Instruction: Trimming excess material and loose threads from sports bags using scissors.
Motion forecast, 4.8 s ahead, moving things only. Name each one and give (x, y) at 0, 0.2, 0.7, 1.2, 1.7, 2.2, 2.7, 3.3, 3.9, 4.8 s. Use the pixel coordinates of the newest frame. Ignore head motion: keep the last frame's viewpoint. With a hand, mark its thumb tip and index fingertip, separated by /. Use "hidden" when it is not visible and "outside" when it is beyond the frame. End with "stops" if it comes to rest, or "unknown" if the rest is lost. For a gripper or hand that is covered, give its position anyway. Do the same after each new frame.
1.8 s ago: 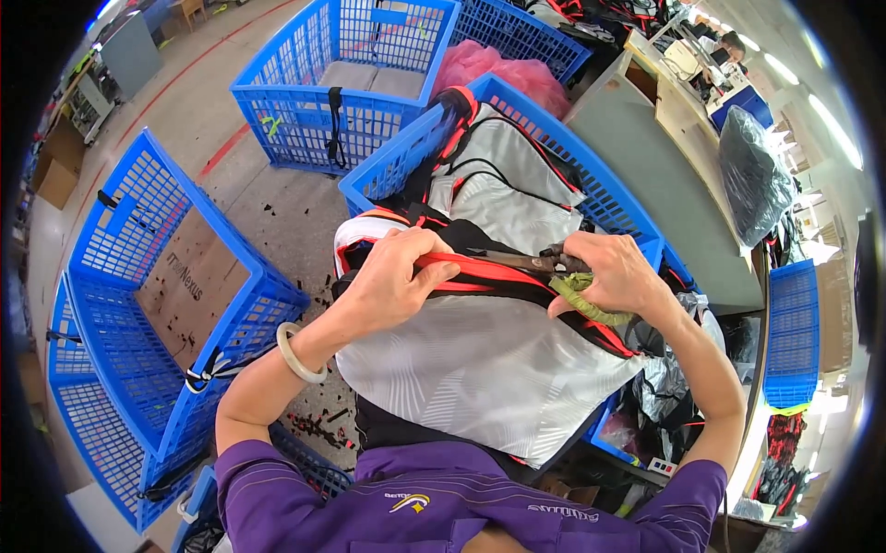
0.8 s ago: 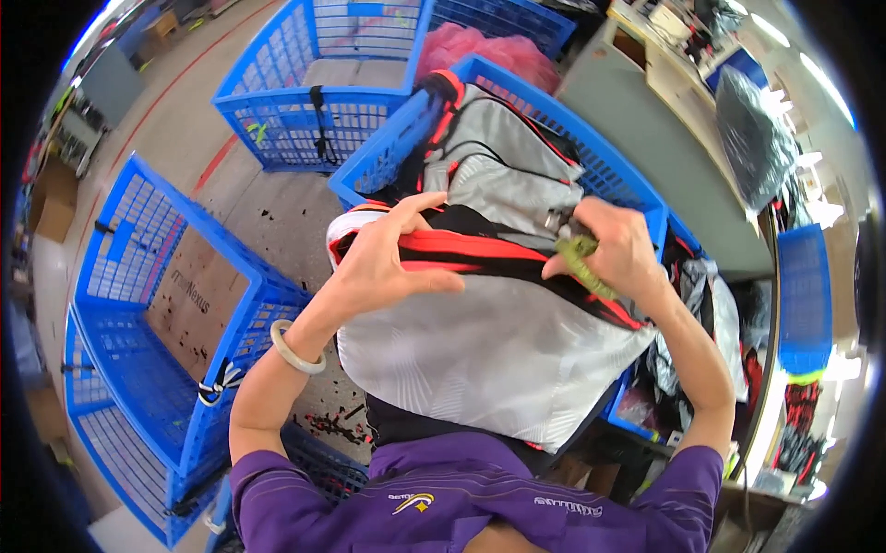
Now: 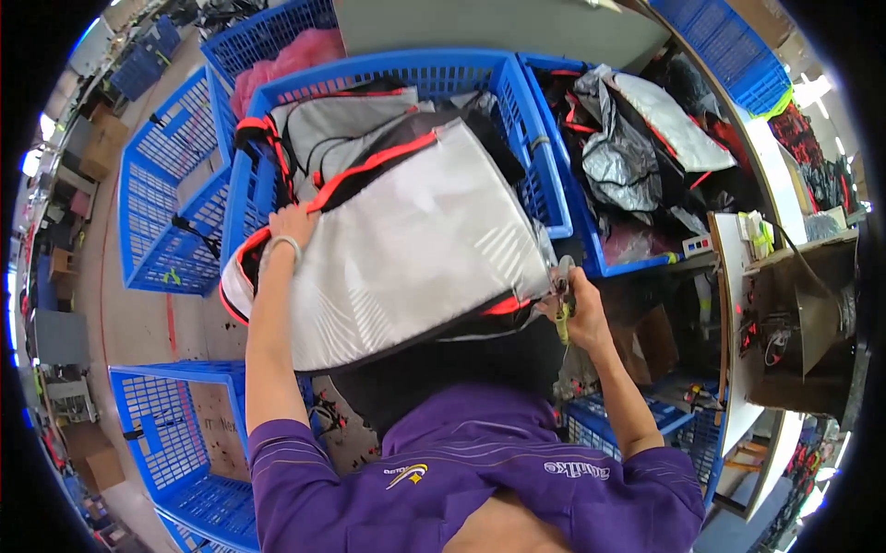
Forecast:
scissors with green-wrapped handles: (559, 283) (569, 265) (518, 152) hidden (561, 166) (615, 196) (608, 180) (602, 190) (610, 191) (531, 185)
silver and black sports bag with red zippers: (408, 256) (392, 237) (325, 260) (275, 317) (360, 289) (413, 236) (422, 236) (429, 235) (412, 245) (377, 253)
left hand: (318, 216)/(305, 210) (357, 239)/(352, 226) (369, 324)/(353, 306) (275, 311)/(249, 286) (346, 252)/(332, 255) (400, 241)/(392, 235) (420, 224)/(413, 214) (423, 226)/(418, 216) (430, 225)/(423, 220) (444, 227)/(422, 224)
right hand: (539, 308)/(555, 280) (539, 278)/(555, 255) (465, 204)/(495, 163) unknown

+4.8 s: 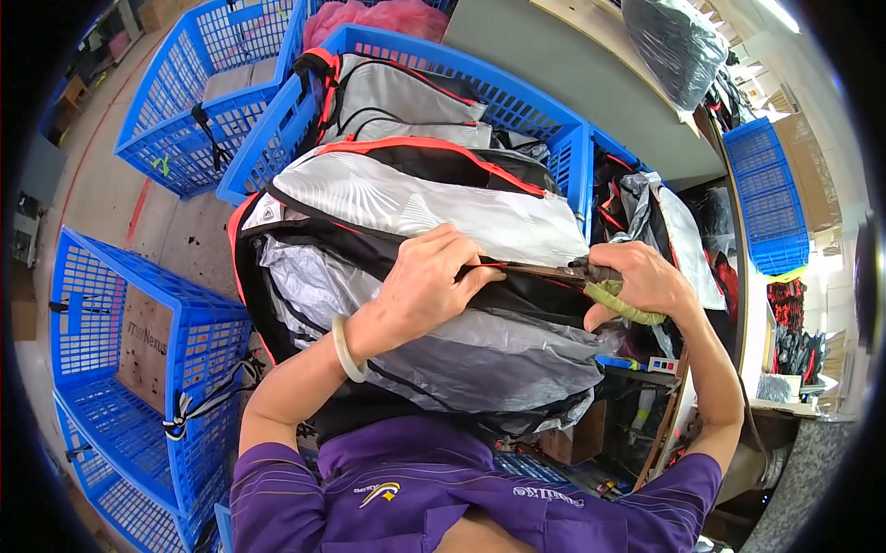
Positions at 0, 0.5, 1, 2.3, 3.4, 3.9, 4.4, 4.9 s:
scissors with green-wrapped handles: (581, 275) (567, 248) (634, 339) (438, 306) (481, 365) (473, 365) (471, 372) (454, 366)
silver and black sports bag with red zippers: (415, 270) (424, 267) (488, 273) (458, 320) (430, 322) (425, 326) stops
left hand: (493, 277)/(476, 265) (549, 281)/(536, 271) (567, 376)/(570, 365) (418, 432)/(416, 423) (383, 378)/(356, 374) (389, 381)/(358, 374) (383, 386)/(356, 370) (384, 383)/(353, 354)
right hand: (585, 331)/(608, 274) (564, 292)/(583, 259) (610, 379)/(624, 345) (430, 339)/(442, 330) (480, 412)/(497, 358) (476, 409)/(499, 362) (471, 414)/(504, 375) (457, 416)/(478, 360)

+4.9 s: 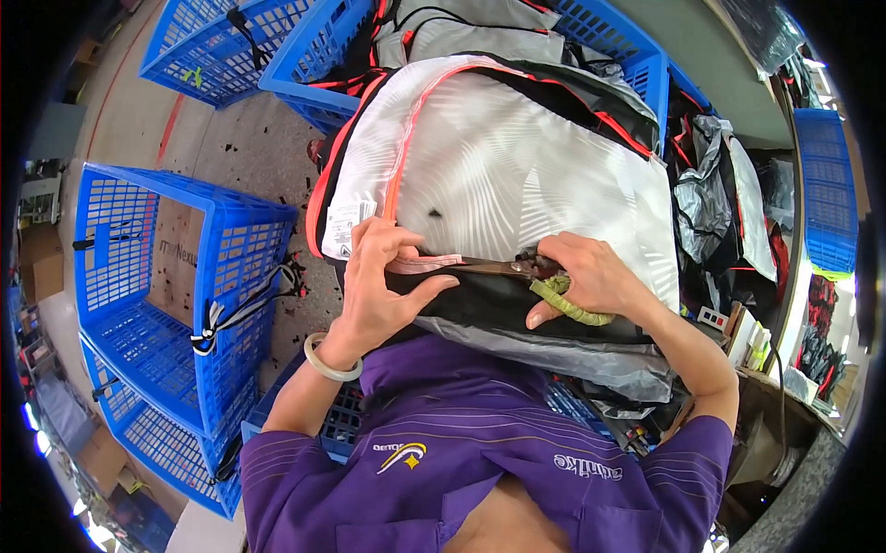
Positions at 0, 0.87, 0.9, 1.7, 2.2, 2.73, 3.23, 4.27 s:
scissors with green-wrapped handles: (529, 270) (703, 272) (693, 283) (503, 258) (520, 249) (503, 258) (674, 325) (826, 365)
silver and black sports bag with red zippers: (505, 207) (509, 216) (507, 217) (503, 211) (502, 211) (499, 208) (522, 199) (803, 212)
left hand: (450, 280)/(420, 241) (431, 302)/(419, 219) (430, 298)/(418, 219) (429, 270)/(401, 225) (427, 273)/(404, 239) (426, 273)/(395, 226) (442, 311)/(491, 242) (812, 199)/(830, 198)
right hand: (528, 327)/(554, 267) (671, 286)/(680, 263) (670, 302)/(680, 274) (510, 316)/(535, 263) (516, 309)/(542, 253) (511, 306)/(545, 260) (656, 330)/(662, 330) (834, 350)/(833, 356)

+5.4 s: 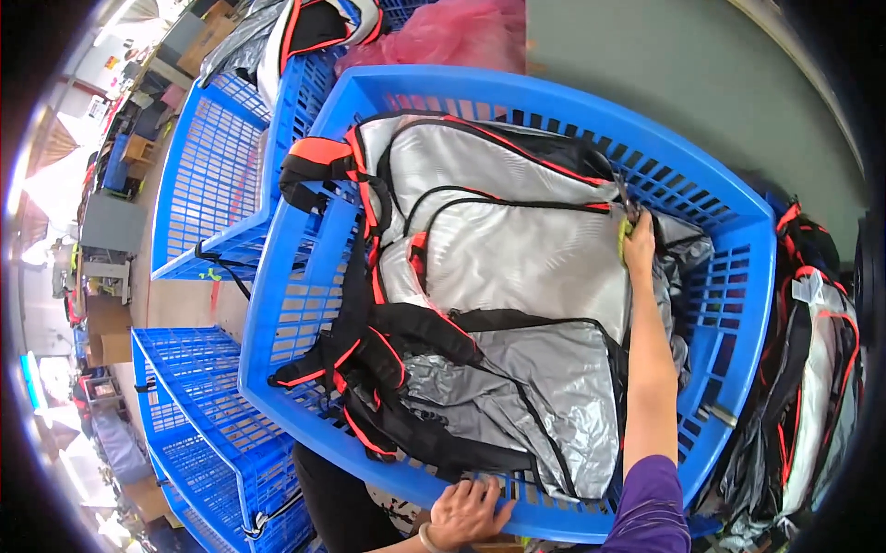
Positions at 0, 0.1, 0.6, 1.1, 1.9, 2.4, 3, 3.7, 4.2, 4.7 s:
scissors with green-wrapped handles: (627, 212) (629, 219) (609, 334) (753, 519) outside outside outside outside outside outside
silver and black sports bag with red zippers: (505, 290) (491, 287) (487, 313) (500, 510) outside outside outside outside outside outside
left hand: (511, 502)/(494, 484) (509, 502)/(492, 481) (495, 388)/(467, 331) (564, 455)/(553, 394) outside outside outside/(414, 543) outside outside outside
right hand: (623, 225)/(636, 219) (619, 225)/(631, 223) (592, 331)/(609, 324) (723, 500)/(740, 504) outside outside outside outside outside outside

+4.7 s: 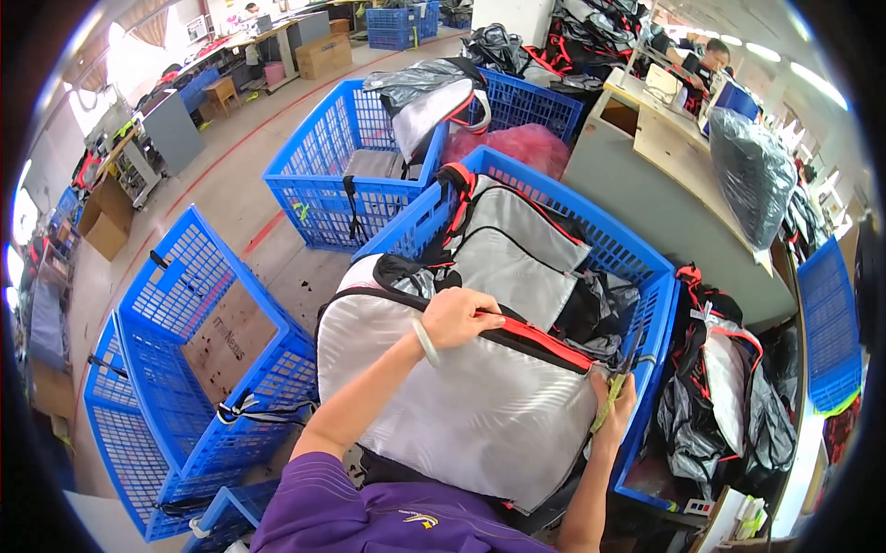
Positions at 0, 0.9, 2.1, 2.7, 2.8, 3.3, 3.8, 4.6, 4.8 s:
scissors with green-wrapped handles: (620, 375) (628, 378) (618, 364) (598, 350) (585, 344) (573, 338) (574, 334) (466, 273) (479, 262)
silver and black sports bag with red zippers: (457, 394) (472, 396) (478, 393) (465, 387) (462, 386) (457, 389) (469, 386) (468, 384) (461, 381)
left hand: (502, 322)/(498, 317) (487, 319)/(486, 321) (489, 320)/(487, 324) (495, 321)/(492, 323) (495, 321)/(492, 323) (495, 324)/(491, 327) (462, 315)/(453, 309) (452, 314)/(441, 311) (418, 302)/(415, 283)
right hand: (597, 375)/(610, 381) (611, 404)/(645, 373) (606, 392)/(638, 358) (588, 384)/(618, 346) (578, 381)/(608, 342) (566, 373)/(601, 341) (558, 355)/(590, 341) (473, 305)/(487, 283) (462, 301)/(477, 282)

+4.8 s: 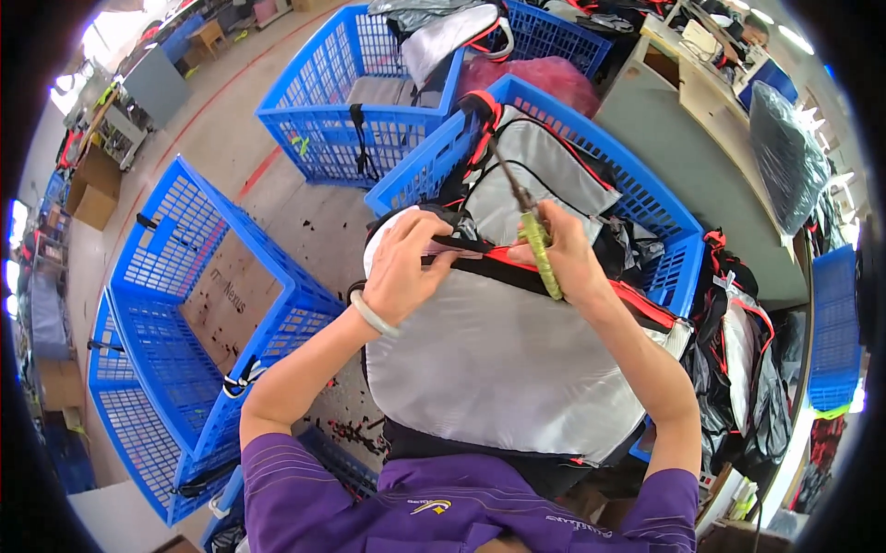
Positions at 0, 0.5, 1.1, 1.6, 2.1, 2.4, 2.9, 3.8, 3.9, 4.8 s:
scissors with green-wrapped handles: (527, 212) (543, 219) (510, 209) (560, 255) (553, 261) (546, 260) (540, 260) (628, 431) (621, 429) (697, 452)
silver and black sports bag with red zippers: (505, 353) (504, 351) (500, 347) (502, 340) (503, 341) (502, 342) (506, 339) (526, 344) (523, 348) (607, 386)
left hand: (455, 258)/(451, 235) (463, 254)/(464, 228) (471, 248)/(470, 249) (469, 262)/(463, 255) (465, 264)/(458, 258) (465, 265)/(459, 255) (463, 264)/(444, 204) (470, 249)/(452, 234) (474, 251)/(450, 240) (583, 463)/(606, 449)
right hand: (507, 257)/(524, 235) (517, 253)/(535, 232) (491, 244)/(517, 225) (555, 297)/(581, 251) (555, 305)/(585, 261) (543, 303)/(580, 263) (536, 301)/(576, 267) (608, 427)/(625, 424) (597, 429)/(616, 428) (672, 451)/(678, 452)

